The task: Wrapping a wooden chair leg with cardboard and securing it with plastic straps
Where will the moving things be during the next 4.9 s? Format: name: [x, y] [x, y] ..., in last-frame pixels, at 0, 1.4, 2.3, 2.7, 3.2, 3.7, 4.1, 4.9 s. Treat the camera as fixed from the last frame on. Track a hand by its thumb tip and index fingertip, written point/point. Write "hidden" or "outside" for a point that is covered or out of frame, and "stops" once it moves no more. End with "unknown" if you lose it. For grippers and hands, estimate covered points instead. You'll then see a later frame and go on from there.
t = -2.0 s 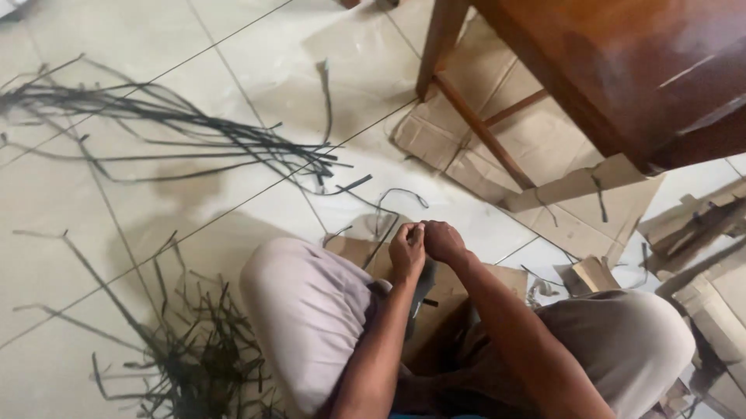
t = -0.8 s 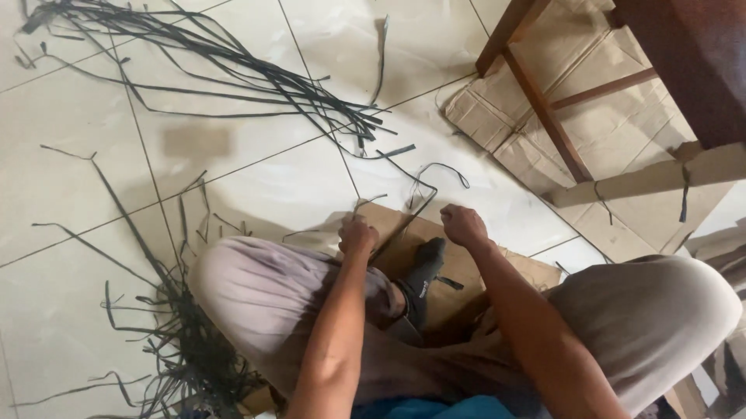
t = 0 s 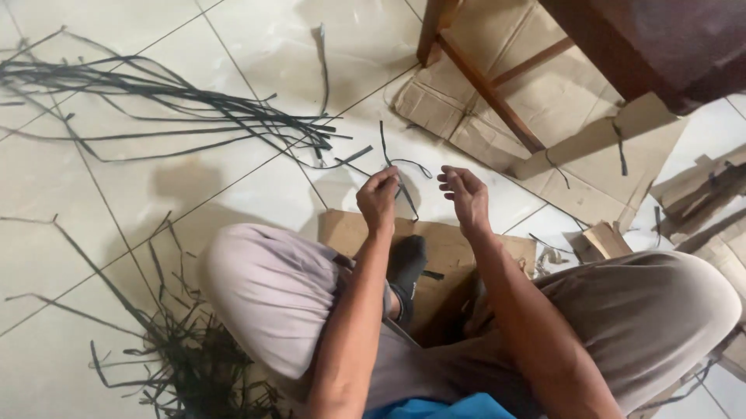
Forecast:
short black plastic strap: [394, 172] [549, 174] [536, 155] [533, 156] [521, 166] [525, 171] [526, 171] [531, 174]
left hand: [398, 179]/[395, 169] [526, 165]/[524, 160] [534, 155]/[542, 137] [525, 165]/[529, 162] [524, 165]/[525, 161] [522, 170]/[514, 172] [530, 178]/[524, 181] [526, 183]/[529, 182]
right hand: [449, 173]/[443, 169] [587, 204]/[581, 206] [554, 151]/[544, 149] [554, 165]/[544, 168] [539, 188]/[546, 187] [537, 181]/[532, 179] [523, 194]/[518, 191] [536, 176]/[535, 174]

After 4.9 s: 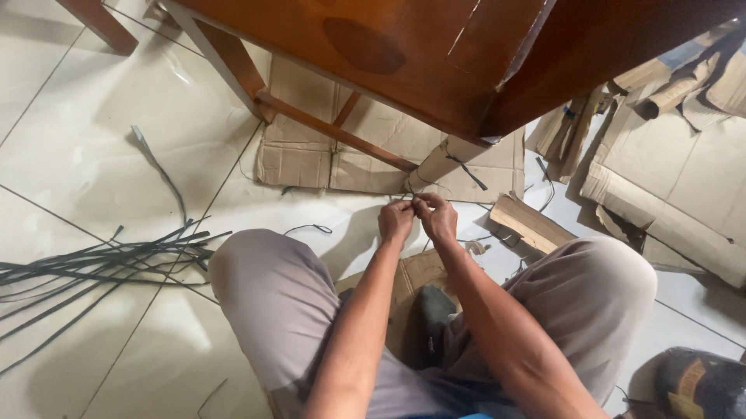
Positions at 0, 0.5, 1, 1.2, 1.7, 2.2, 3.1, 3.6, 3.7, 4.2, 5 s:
left hand: [414, 204]/[417, 201] [410, 207]/[413, 207] [406, 196]/[406, 203] [408, 197]/[408, 197] [412, 203]/[411, 200] [410, 206]/[410, 204] [409, 213]/[409, 216] [403, 212]/[406, 211] [402, 212]/[406, 207] [404, 207]/[407, 207] [419, 208]/[417, 207]

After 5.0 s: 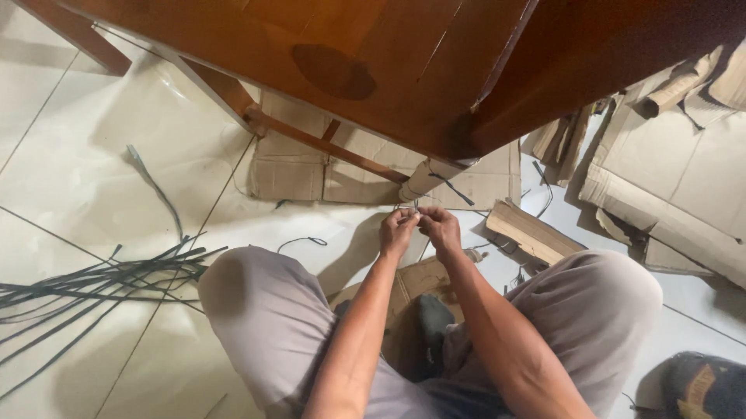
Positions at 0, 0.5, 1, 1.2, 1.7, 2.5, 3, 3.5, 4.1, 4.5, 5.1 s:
left hand: [419, 215]/[417, 215] [418, 216]/[418, 213] [413, 216]/[412, 211] [408, 215]/[414, 213] [411, 208]/[412, 212] [413, 207]/[412, 210] [416, 206]/[415, 209] [414, 208]/[413, 210] [415, 209]/[416, 211] [413, 208]/[414, 212] [412, 201]/[411, 208]

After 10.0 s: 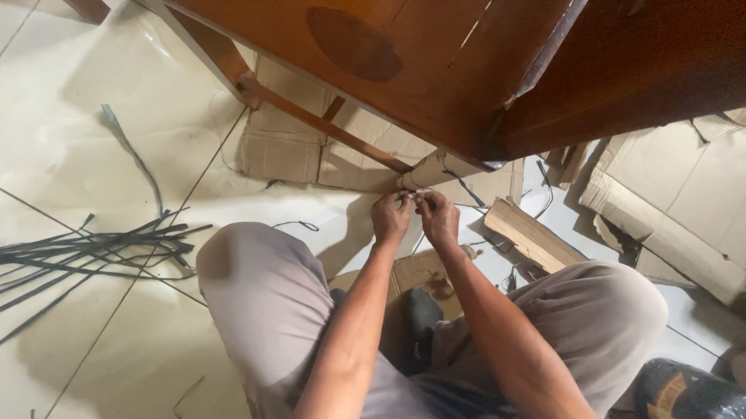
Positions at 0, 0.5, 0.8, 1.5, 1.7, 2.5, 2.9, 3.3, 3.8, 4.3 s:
short black plastic strap: [411, 194] [414, 193] [415, 193] [424, 181] stops
brown wooden chair: [422, 58] [422, 58] [422, 58] [422, 58] [422, 58] outside outside outside outside [457, 19]
left hand: [408, 195]/[409, 195] [404, 194]/[405, 191] [405, 194]/[404, 193] [388, 153]/[391, 152] [373, 125]/[372, 124] [260, 30]/[225, 21] [222, 8]/outside [253, 24]/[223, 16] [325, 117]/[293, 101] [346, 128]/[317, 133]
right hand: [417, 201]/[417, 200] [427, 196]/[436, 196] [427, 201]/[433, 199] [508, 154]/[505, 149] [575, 153]/[592, 97] [489, 101]/[514, 82] [494, 105]/[507, 94] [548, 68]/[561, 57] [660, 35]/[648, 24] [533, 144]/[524, 151]

